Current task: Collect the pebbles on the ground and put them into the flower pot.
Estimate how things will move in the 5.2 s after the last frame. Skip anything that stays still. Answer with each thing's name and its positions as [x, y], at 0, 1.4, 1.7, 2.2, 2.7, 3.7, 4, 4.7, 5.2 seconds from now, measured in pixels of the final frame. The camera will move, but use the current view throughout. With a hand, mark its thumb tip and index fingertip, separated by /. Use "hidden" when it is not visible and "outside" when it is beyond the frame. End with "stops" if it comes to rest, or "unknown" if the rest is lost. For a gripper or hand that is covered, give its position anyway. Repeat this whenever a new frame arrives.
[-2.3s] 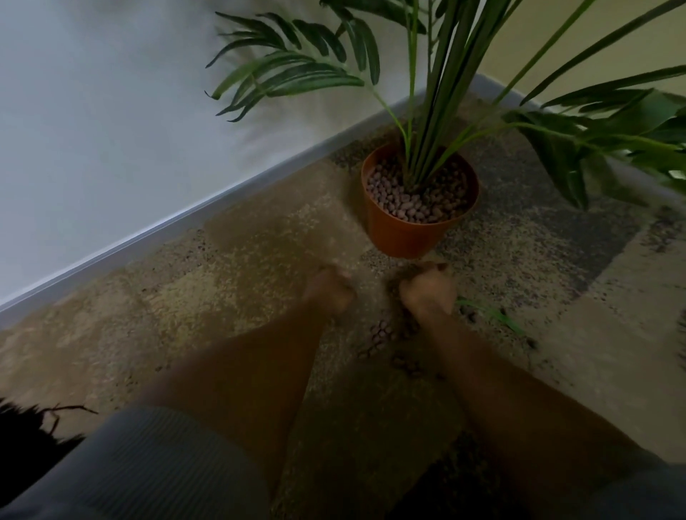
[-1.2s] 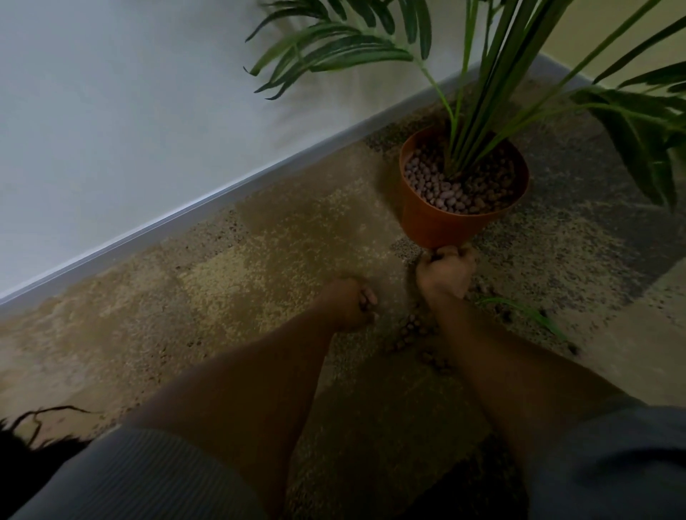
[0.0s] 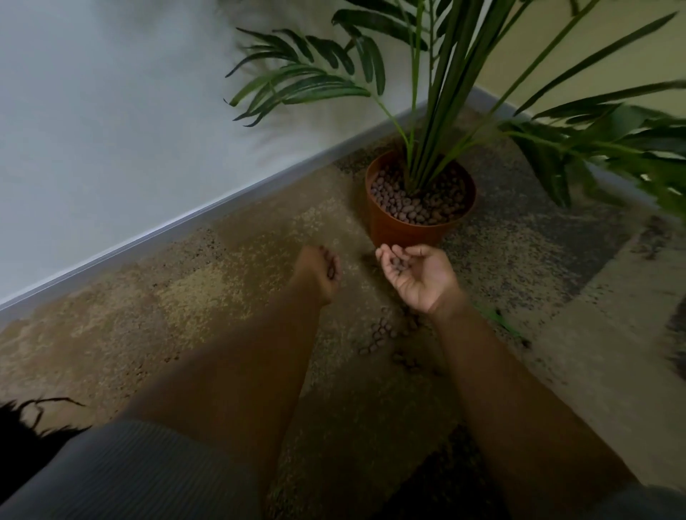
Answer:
handful of brown pebbles: [382, 332] [382, 332] [379, 332] [376, 335] [374, 335] [372, 330] [376, 333] [421, 250] [415, 201]
left hand: [319, 251]/[331, 247] [354, 276]/[362, 281] [368, 338]/[366, 317] [371, 357]/[369, 333] [371, 353]/[368, 332] [368, 331]/[375, 324] [367, 330]/[378, 325] [346, 232]/[365, 223] [371, 170]/[392, 186]
right hand: [402, 251]/[390, 246] [398, 296]/[391, 292] [391, 334]/[384, 309] [379, 345]/[376, 324] [369, 342]/[368, 328] [377, 331]/[372, 315] [371, 325]/[368, 319] [433, 234]/[408, 230] [462, 197]/[442, 199]

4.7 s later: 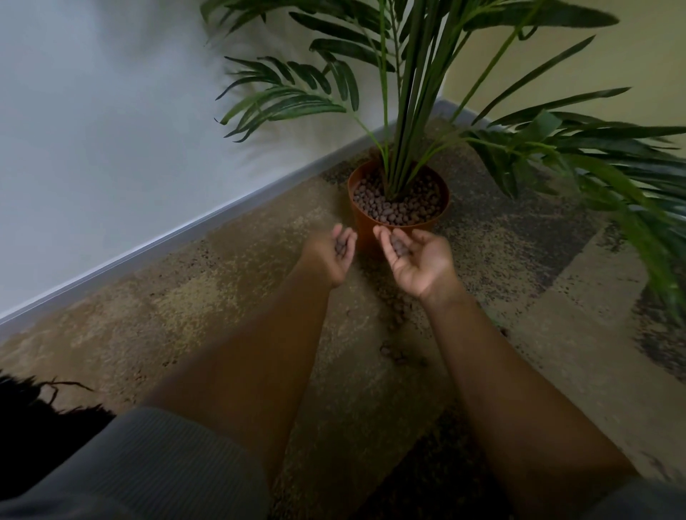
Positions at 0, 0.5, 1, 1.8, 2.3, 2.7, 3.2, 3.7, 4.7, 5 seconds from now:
handful of brown pebbles: [399, 247] [391, 203] hidden hidden hidden hidden hidden hidden hidden hidden
handful of brown pebbles: [397, 354] [397, 354] [397, 354] [397, 354] [397, 354] [397, 354] [399, 351] [397, 348] [388, 333] [389, 306]
left hand: [331, 234]/[348, 226] [350, 177]/[371, 191] [325, 215]/[348, 214] [356, 319]/[353, 306] [359, 312]/[357, 309] [371, 321]/[383, 321] [387, 369]/[395, 342] [386, 359]/[393, 348] [389, 319]/[396, 322] [372, 286]/[382, 287]
right hand: [409, 233]/[387, 230] [433, 197]/[417, 201] [390, 215]/[378, 208] [370, 266]/[376, 266] [366, 269]/[366, 271] [386, 285]/[386, 279] [416, 371]/[430, 359] [403, 363]/[399, 349] [391, 336]/[391, 324] [406, 299]/[399, 292]

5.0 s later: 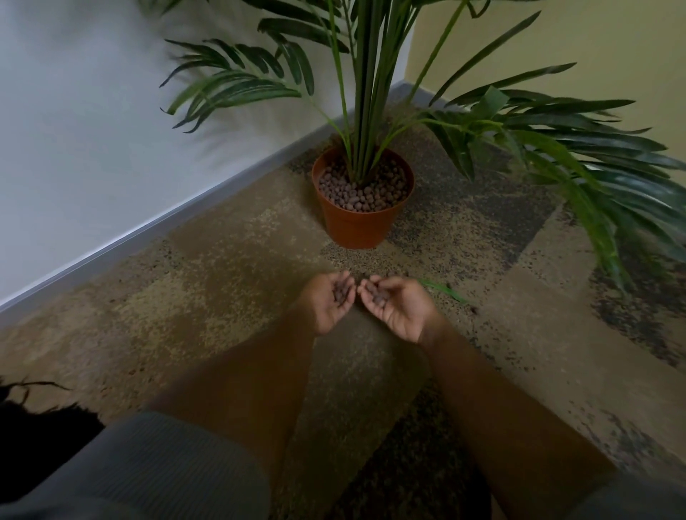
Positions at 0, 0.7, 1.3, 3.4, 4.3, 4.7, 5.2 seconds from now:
handful of brown pebbles: [361, 294] [362, 187] hidden hidden hidden hidden hidden
handful of brown pebbles: [372, 292] [372, 292] [372, 292] [362, 305] [374, 265] [382, 201] [363, 190]
left hand: [343, 275]/[352, 276] [323, 166]/[341, 173] [290, 222]/[304, 210] [354, 313]/[351, 312] [310, 257]/[327, 247] [295, 196]/[312, 184] [320, 175]/[339, 179]
right hand: [377, 285]/[369, 279] [398, 180]/[378, 183] [379, 218]/[367, 215] [372, 303]/[368, 297] [380, 252]/[356, 252] [396, 191]/[372, 190] [395, 187]/[379, 186]

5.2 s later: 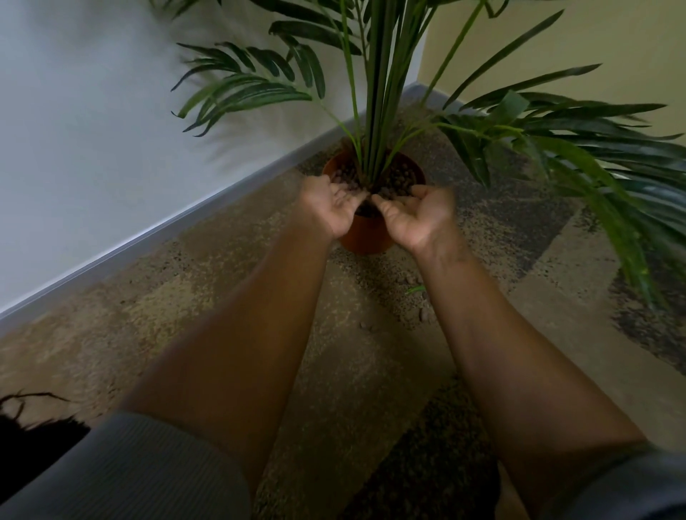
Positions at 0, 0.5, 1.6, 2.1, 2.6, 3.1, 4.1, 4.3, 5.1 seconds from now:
few brown pebbles: [421, 313] hidden [424, 296] [406, 297] [401, 254] [397, 199] hidden hidden hidden
left hand: [329, 179]/[349, 183] [319, 254]/[324, 249] [378, 329]/[375, 324] [363, 291]/[369, 289] [309, 246]/[327, 235] [315, 183]/[339, 179] unknown
right hand: [406, 192]/[389, 191] [372, 262]/[359, 256] [419, 297]/[428, 287] [403, 288]/[401, 286] [406, 243]/[388, 236] [409, 184]/[395, 190] [389, 236]/[377, 233] [401, 271]/[395, 264] [410, 274]/[402, 273]

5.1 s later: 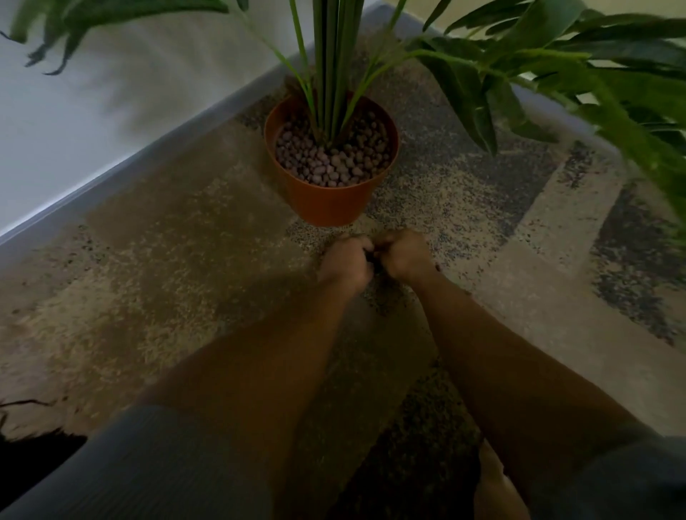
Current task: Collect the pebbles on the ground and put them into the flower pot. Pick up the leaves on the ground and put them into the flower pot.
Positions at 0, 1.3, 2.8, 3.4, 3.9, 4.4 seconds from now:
few brown pebbles: [375, 256] [405, 183] hidden hidden hidden hidden
few brown pebbles: hidden hidden hidden [470, 296] [463, 292] [445, 264]
left hand: [367, 262]/[375, 250] [243, 173]/[259, 159] [426, 245]/[430, 238] [441, 266]/[448, 257] [446, 269]/[442, 265] [390, 234]/[404, 228]
right hand: [382, 250]/[373, 248] [426, 166]/[401, 162] [479, 283]/[474, 277] [480, 296]/[473, 293] [463, 294]/[461, 292] [447, 258]/[447, 247]

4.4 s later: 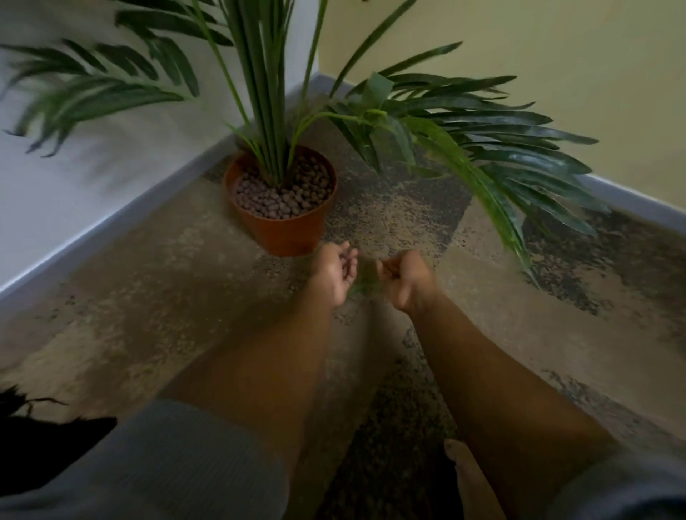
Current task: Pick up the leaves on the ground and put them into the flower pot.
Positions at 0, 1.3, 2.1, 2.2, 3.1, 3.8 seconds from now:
green leaf: [364, 286] [364, 286] [356, 287] [355, 285] [295, 190] [326, 175]
left hand: [341, 252]/[352, 246] [330, 257]/[337, 253] [340, 295]/[346, 296] [335, 292]/[344, 293] [235, 215]/[239, 216] [248, 206]/[233, 203]
right hand: [391, 265]/[389, 256] [361, 260]/[353, 258] [370, 284]/[369, 282] [368, 279]/[368, 276] [319, 204]/[318, 202] [350, 188]/[345, 203]

